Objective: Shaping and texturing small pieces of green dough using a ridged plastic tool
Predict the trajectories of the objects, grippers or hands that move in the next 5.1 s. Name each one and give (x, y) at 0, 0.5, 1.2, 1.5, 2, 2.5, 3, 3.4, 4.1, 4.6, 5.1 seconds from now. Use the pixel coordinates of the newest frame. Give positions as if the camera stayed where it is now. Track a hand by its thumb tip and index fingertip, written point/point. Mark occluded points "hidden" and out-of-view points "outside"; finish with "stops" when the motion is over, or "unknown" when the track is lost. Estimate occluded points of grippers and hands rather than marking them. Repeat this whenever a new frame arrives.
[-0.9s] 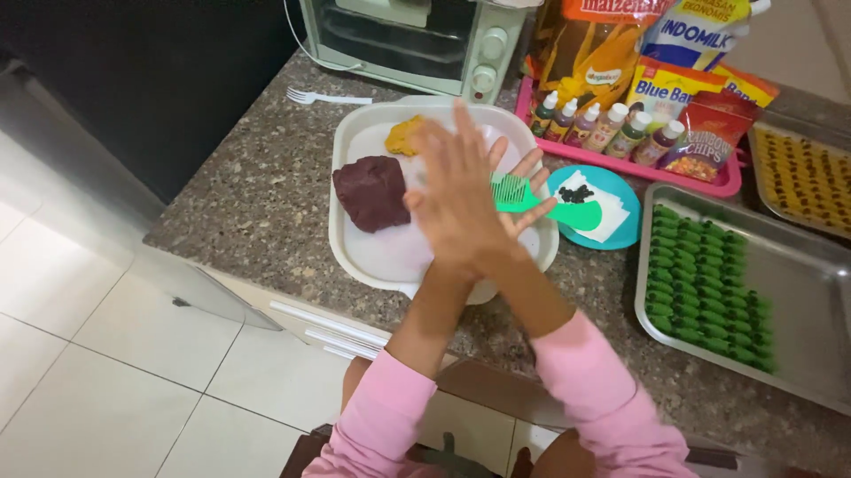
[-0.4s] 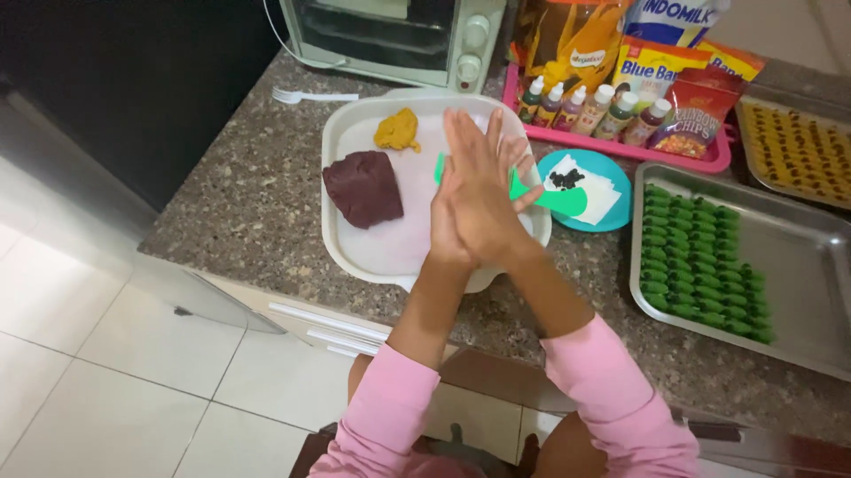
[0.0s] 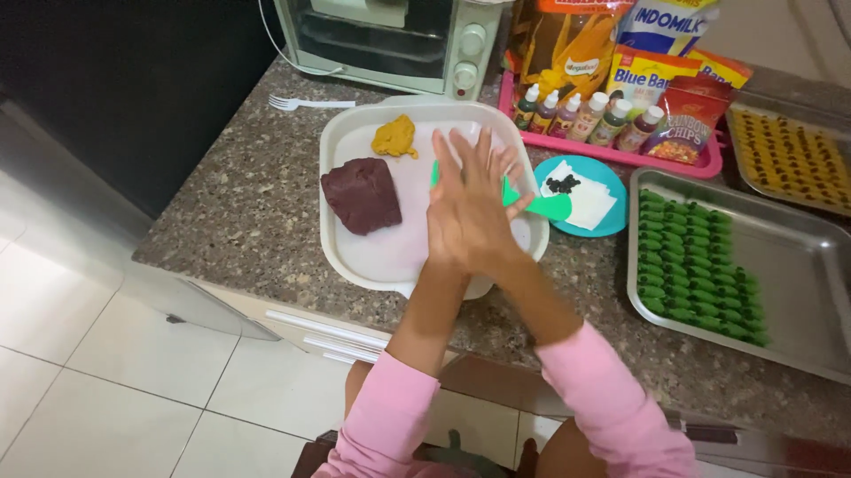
green plastic comb: (513, 197) (461, 192) (473, 188) (489, 187) (478, 191) (491, 199) (511, 196) (517, 200) (476, 190) (504, 202) (502, 203)
small green dough piece: hidden (478, 226) (469, 222) (469, 221) (473, 196) (481, 188) (491, 179) (498, 183) (493, 178) (490, 175) (494, 181)
left hand: (438, 146)/(485, 130) (442, 161)/(487, 141) (438, 165)/(473, 143) (442, 164)/(477, 145) (445, 165)/(484, 144) (458, 162)/(506, 145) (457, 159)/(497, 135) (461, 156)/(509, 134) (464, 155)/(514, 147) (478, 163)/(514, 150) (477, 164)/(504, 142)
right hand: (436, 168)/(455, 123) (470, 125)/(482, 79) (488, 166)/(477, 164) (475, 221)/(474, 213) (486, 152)/(482, 126) (483, 98)/(506, 52) (488, 189)/(523, 128) (494, 184)/(510, 141) (491, 144)/(495, 108) (508, 99)/(506, 78) (503, 192)/(512, 175)

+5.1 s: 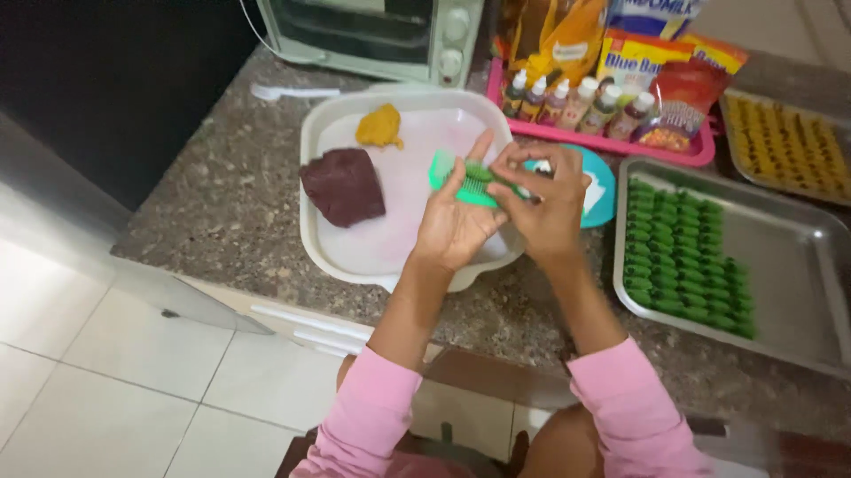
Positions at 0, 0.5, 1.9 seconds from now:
green plastic comb: (488, 195) (505, 192) (468, 176)
small green dough piece: (479, 173) (481, 173) (441, 167)
left hand: (461, 154)/(490, 131) (461, 157)/(493, 139) (419, 156)/(438, 127)
right hand: (488, 184)/(496, 166) (481, 189)/(496, 169) (553, 193)/(556, 191)

